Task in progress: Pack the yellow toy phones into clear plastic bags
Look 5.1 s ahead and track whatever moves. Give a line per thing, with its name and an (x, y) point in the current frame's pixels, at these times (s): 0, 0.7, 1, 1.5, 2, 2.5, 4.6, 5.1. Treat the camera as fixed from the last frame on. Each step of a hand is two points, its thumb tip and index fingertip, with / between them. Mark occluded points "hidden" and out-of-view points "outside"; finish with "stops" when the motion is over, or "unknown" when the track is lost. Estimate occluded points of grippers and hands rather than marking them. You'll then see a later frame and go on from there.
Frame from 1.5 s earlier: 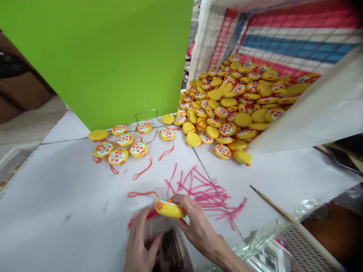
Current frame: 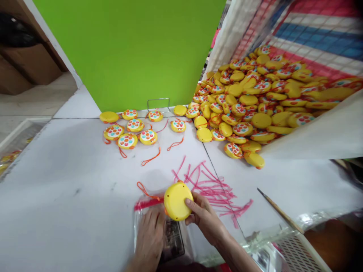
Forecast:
yellow toy phone with orange strap: (178, 202) (171, 211) (163, 208) (166, 216) (165, 246) (164, 242) hidden hidden
clear plastic bag: (162, 230) (162, 230) (162, 230) (166, 238) (166, 238) (164, 237) hidden hidden
left hand: (162, 219)/(166, 213) (166, 220)/(170, 209) (161, 229)/(167, 227) (149, 212)/(150, 219) (155, 208)/(157, 212) (156, 211)/(163, 213) unknown
right hand: (185, 198)/(180, 196) (179, 214)/(172, 200) (172, 217)/(164, 200) (178, 212)/(168, 197) (170, 222)/(170, 227) (158, 211)/(157, 213) (174, 172)/(170, 174) (142, 143)/(138, 134)

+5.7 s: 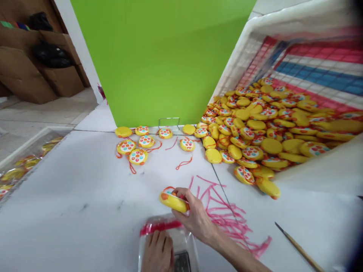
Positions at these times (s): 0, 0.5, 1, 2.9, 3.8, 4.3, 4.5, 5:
yellow toy phone with orange strap: (174, 201) (179, 240) (179, 230) (185, 230) outside outside outside outside
clear plastic bag: (169, 246) (169, 246) (169, 246) (169, 246) outside outside outside outside
left hand: (165, 247)/(171, 241) (168, 245)/(173, 230) (167, 240)/(166, 227) (175, 255)/(183, 251) (164, 237)/(165, 245) (166, 243)/(171, 241) (166, 244)/(173, 246) (161, 244)/(163, 246)
right hand: (178, 211)/(176, 199) (175, 249)/(175, 233) (180, 237)/(177, 222) (194, 242)/(187, 219) (188, 252)/(184, 252) (169, 240)/(169, 245) (167, 242)/(165, 246) (246, 220)/(245, 225)

